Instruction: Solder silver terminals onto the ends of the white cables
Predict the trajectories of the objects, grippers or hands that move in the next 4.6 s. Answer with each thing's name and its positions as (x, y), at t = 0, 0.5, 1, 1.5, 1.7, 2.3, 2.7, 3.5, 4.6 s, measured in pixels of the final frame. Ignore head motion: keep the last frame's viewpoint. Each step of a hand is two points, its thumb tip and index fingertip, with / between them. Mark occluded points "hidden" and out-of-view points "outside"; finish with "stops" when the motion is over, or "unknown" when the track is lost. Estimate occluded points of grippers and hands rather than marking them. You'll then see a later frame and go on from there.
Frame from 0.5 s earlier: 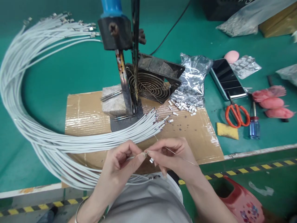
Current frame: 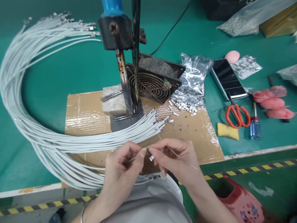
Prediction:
white cable: (133, 159) (129, 155) (132, 156) (128, 154) (127, 153) (127, 153) (127, 153) (130, 154) (125, 142)
small silver terminal: (152, 158) (146, 157) (150, 156) (152, 145) (149, 149) (145, 149) (152, 146) (148, 146) (143, 132)
thin solder wire: (178, 157) (171, 157) (179, 159) (182, 150) (177, 155) (174, 167) (179, 158) (177, 157) (172, 161)
left hand: (147, 150)/(143, 164) (145, 148)/(141, 153) (144, 150)/(143, 154) (141, 146)/(139, 151) (141, 145)/(138, 150) (139, 144)/(138, 149) (141, 147)/(138, 151) (143, 149)/(142, 152) (138, 137)/(135, 139)
right hand: (144, 152)/(147, 158) (143, 154)/(138, 150) (147, 150)/(145, 155) (151, 142)/(151, 144) (147, 147)/(146, 146) (148, 150)/(141, 145) (155, 145)/(149, 143) (149, 145)/(145, 145) (146, 150)/(151, 158)

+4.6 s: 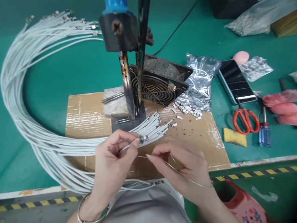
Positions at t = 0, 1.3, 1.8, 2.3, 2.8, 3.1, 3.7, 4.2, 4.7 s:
white cable: (126, 147) (118, 137) (116, 135) stops
small silver terminal: (145, 138) (136, 125) (136, 123) stops
thin solder wire: (176, 171) (168, 151) stops
left hand: (140, 143)/(136, 145) (133, 129)/(128, 132) (132, 128)/(128, 129) (132, 128)/(127, 129) stops
right hand: (148, 158)/(153, 167) (146, 137)/(152, 146) (145, 135)/(152, 142) (144, 135)/(151, 143) stops

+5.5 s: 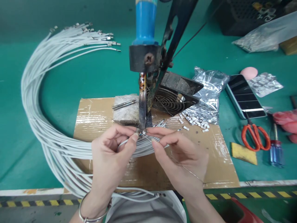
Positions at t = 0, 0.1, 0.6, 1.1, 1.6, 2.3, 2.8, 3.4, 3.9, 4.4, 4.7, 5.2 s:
white cable: (123, 142) (123, 143) (124, 142) (124, 143) (124, 143) (124, 143) (124, 143) (124, 144) (124, 144) (124, 143) (124, 144) (128, 153)
small silver terminal: (144, 132) (144, 132) (144, 132) (145, 133) (144, 133) (144, 133) (144, 134) (145, 134) (144, 134) (144, 134) (144, 134) (147, 139)
thin solder wire: (175, 162) (176, 162) (176, 161) (176, 162) (176, 161) (176, 161) (176, 161) (175, 160) (174, 161) (173, 160) (173, 160) (179, 169)
left hand: (140, 136)/(136, 138) (139, 136)/(136, 138) (140, 138)/(138, 138) (138, 138)/(137, 139) (140, 138)/(137, 139) (140, 137)/(137, 139) (139, 138)/(136, 140) (140, 138)/(138, 140) (139, 137)/(138, 140) (138, 138)/(138, 140) (138, 139)/(138, 141) (141, 144)/(140, 148)
right hand: (151, 144)/(156, 153) (151, 144)/(156, 153) (150, 143)/(154, 152) (151, 143)/(154, 151) (151, 142)/(154, 151) (151, 141)/(153, 150) (151, 141)/(153, 150) (151, 140)/(152, 149) (150, 140)/(150, 149) (150, 142)/(150, 152) (151, 142)/(152, 152) (154, 147)/(158, 157)

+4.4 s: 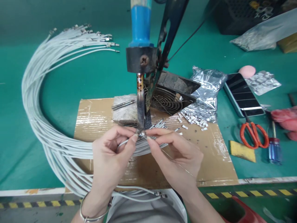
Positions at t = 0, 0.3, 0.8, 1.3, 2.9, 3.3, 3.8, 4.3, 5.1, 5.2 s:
white cable: (123, 142) (123, 144) (129, 153) (134, 159) (143, 178) (152, 190) stops
white cable: hidden hidden hidden hidden hidden hidden hidden (139, 161) (147, 167) (147, 167)
small silver terminal: (142, 133) (143, 134) (146, 139) (147, 142) (164, 173) (168, 183) stops
small silver terminal: hidden hidden hidden hidden hidden (182, 135) (181, 134) (197, 141) (165, 163) (166, 164)
thin solder wire: (172, 158) (172, 158) (177, 166) (175, 167) (216, 147) (230, 149) (211, 158) (232, 162) (197, 175) (198, 176)
left hand: (138, 138)/(137, 139) (138, 138)/(137, 140) (140, 143)/(139, 147) (140, 151)/(141, 154) (150, 174)/(154, 182) (122, 163)/(130, 156) (109, 160)/(116, 156) (103, 173)/(107, 169) (164, 165)/(157, 168) (166, 167)/(157, 170)
right hand: (149, 141)/(149, 150) (150, 141)/(151, 150) (153, 146)/(157, 156) (151, 147)/(156, 158) (244, 137)/(200, 138) (246, 136)/(206, 141) (182, 134)/(179, 136) (193, 138)/(195, 142) (161, 162)/(160, 161) (160, 163)/(159, 162)

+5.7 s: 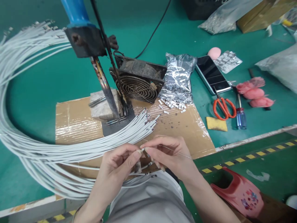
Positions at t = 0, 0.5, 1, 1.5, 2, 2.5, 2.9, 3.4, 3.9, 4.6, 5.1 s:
white cable: (132, 155) (131, 158) (130, 160) (127, 163) (125, 161) (129, 162) (124, 162) (123, 162) (126, 163) (122, 162) (119, 164)
small silver terminal: (146, 151) (148, 156) (149, 156) (145, 152) (144, 152) (146, 152) (158, 146) (143, 151) (143, 152) (141, 148) (133, 155)
thin solder wire: (174, 151) (175, 153) (177, 157) (175, 159) (174, 155) (177, 154) (184, 142) (174, 154) (180, 163) (173, 160) (170, 169)
left hand: (145, 150)/(142, 160) (147, 153)/(140, 166) (145, 153)/(142, 166) (139, 151)/(144, 162) (142, 147)/(137, 152) (139, 152)/(141, 156) (139, 150)/(136, 155) (136, 148)/(135, 156) (141, 152)/(138, 158) (136, 150)/(132, 158) (137, 151)/(130, 161)
right hand: (141, 151)/(140, 152) (139, 158)/(142, 158) (143, 157)/(142, 162) (139, 152)/(140, 159) (142, 152)/(136, 152) (137, 157)/(144, 159) (151, 143)/(151, 149) (139, 155)/(140, 149) (144, 152)/(136, 156) (143, 149)/(133, 148) (143, 155)/(124, 156)

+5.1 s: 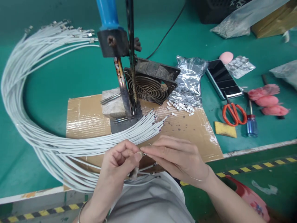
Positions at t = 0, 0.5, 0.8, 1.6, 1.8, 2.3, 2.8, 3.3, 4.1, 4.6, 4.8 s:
white cable: (129, 161) (129, 160) (129, 162) (129, 162) (128, 161) (127, 161) (129, 161) (130, 160) (127, 150) (120, 142) (119, 140)
small silver terminal: (143, 153) (152, 153) (147, 155) (146, 153) (152, 150) (148, 150) (147, 149) (147, 151) (146, 139) (136, 130) (135, 126)
thin solder wire: (180, 169) (186, 160) (179, 159) (176, 173) (185, 163) (179, 157) (181, 157) (181, 155) (184, 165) (166, 148) (163, 146)
left hand: (146, 150)/(138, 159) (146, 150)/(140, 157) (146, 149)/(141, 155) (146, 149)/(140, 156) (145, 148)/(139, 154) (145, 149)/(139, 154) (143, 153)/(142, 155) (146, 153)/(142, 157) (140, 144)/(138, 146) (133, 133)/(130, 136) (131, 131)/(129, 134)
right hand: (152, 154)/(135, 153) (149, 152)/(143, 151) (145, 156)/(143, 152) (150, 154)/(140, 156) (150, 151)/(147, 149) (146, 152)/(149, 149) (146, 147)/(145, 147) (146, 147)/(143, 147) (162, 139)/(153, 125) (149, 135)/(151, 143) (144, 134)/(146, 139)

